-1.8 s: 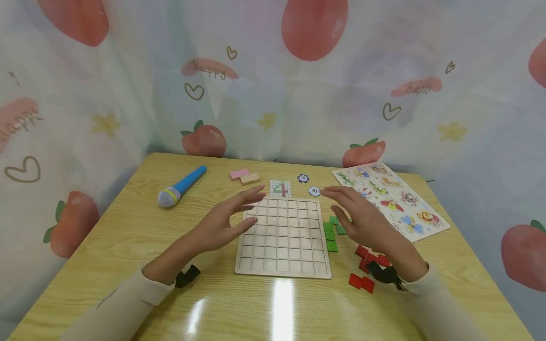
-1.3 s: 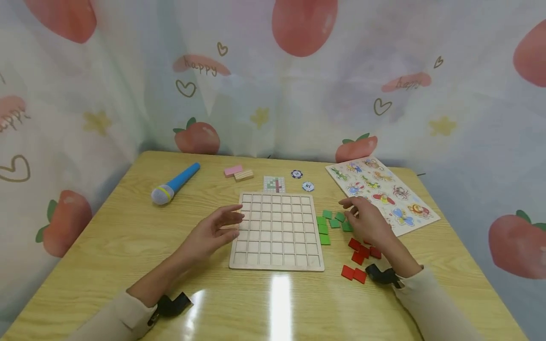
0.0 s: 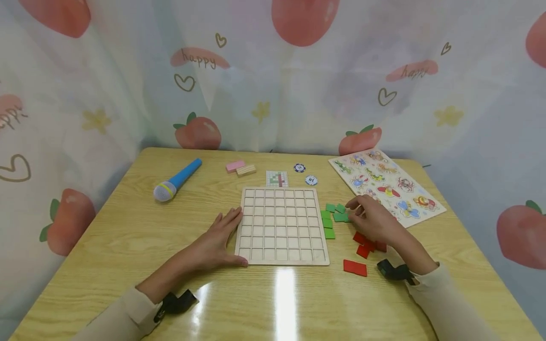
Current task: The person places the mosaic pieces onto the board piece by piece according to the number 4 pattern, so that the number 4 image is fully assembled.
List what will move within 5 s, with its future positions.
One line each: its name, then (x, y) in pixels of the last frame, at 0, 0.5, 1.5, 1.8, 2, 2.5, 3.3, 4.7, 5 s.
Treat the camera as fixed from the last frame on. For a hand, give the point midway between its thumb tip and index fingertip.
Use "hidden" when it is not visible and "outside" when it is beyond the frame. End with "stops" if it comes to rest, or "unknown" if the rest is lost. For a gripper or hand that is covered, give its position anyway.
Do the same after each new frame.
dark green square tile: (347, 221) (347, 221) (287, 196) stops
right hand: (349, 213) (350, 222) (291, 198) (290, 198) (291, 198) (331, 210) (339, 218) stops

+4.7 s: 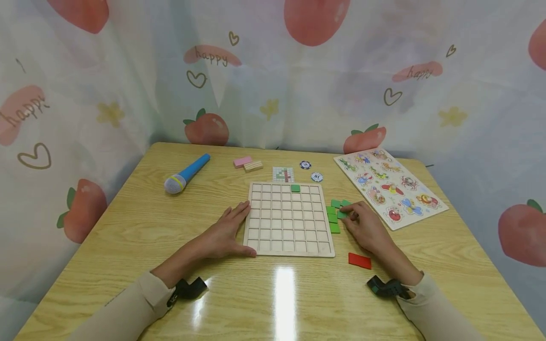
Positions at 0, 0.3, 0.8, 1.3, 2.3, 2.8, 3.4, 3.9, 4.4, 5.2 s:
dark green square tile: (342, 215) (344, 216) (331, 209) (287, 196) stops
light green square tile: (334, 228) (334, 228) (334, 228) (334, 228) (334, 228) (334, 228) (336, 227) (337, 227) (319, 215) (276, 203)
right hand: (346, 216) (347, 217) (332, 209) (286, 197) (310, 201) (343, 225) (340, 229) (342, 230) (323, 220) (279, 207)

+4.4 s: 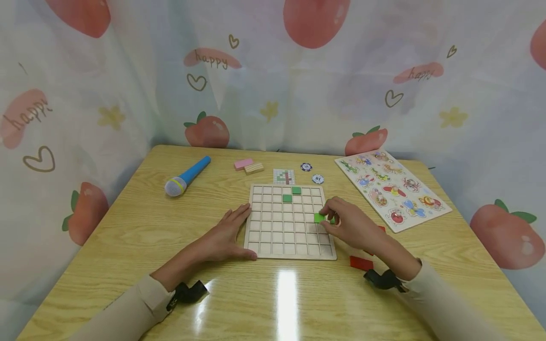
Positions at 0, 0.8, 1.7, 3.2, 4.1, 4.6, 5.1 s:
light green square tile: (319, 218) (276, 206) stops
light green square tile: (334, 220) (334, 220) (334, 220) (334, 220) (286, 208) (268, 214) (265, 214)
right hand: (323, 222) (279, 210) (334, 211) (340, 221) (292, 212) (273, 215) (268, 217)

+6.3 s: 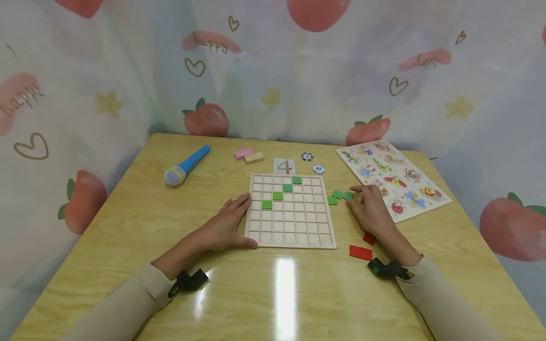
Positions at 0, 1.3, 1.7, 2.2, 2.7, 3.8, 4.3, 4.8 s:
dark green square tile: (348, 196) (278, 216) (266, 216) stops
light green square tile: (333, 201) (333, 201) (333, 201) (333, 201) (333, 201) (333, 201) (308, 205) (276, 214)
right hand: (353, 198) (281, 219) (269, 220) (270, 220) (333, 197) (337, 202) (311, 208) (279, 219)

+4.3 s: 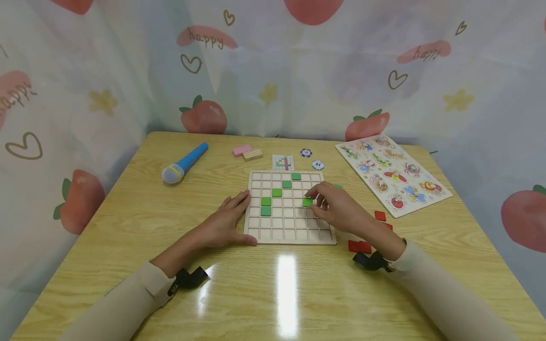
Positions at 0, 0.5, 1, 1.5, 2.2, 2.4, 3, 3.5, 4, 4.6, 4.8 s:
light green square tile: (308, 202) (275, 211) stops
dark green square tile: (338, 187) (338, 187) (338, 187) (338, 187) (337, 188) (338, 190) (315, 200) (287, 211) stops
right hand: (311, 205) (279, 216) (280, 217) (340, 184) (341, 190) (341, 191) (319, 204) (291, 218) (311, 207) (401, 220) (399, 225)

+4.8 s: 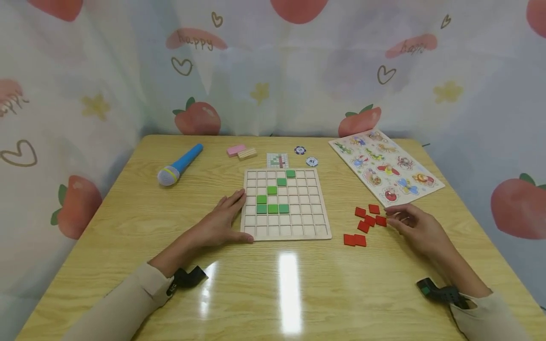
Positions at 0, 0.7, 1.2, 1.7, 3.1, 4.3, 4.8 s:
red square tile: (381, 222) (381, 221) (381, 220) (368, 212) (290, 182) stops
right hand: (392, 217) (388, 224) (388, 223) (371, 216) (296, 183) (353, 242) (349, 235)

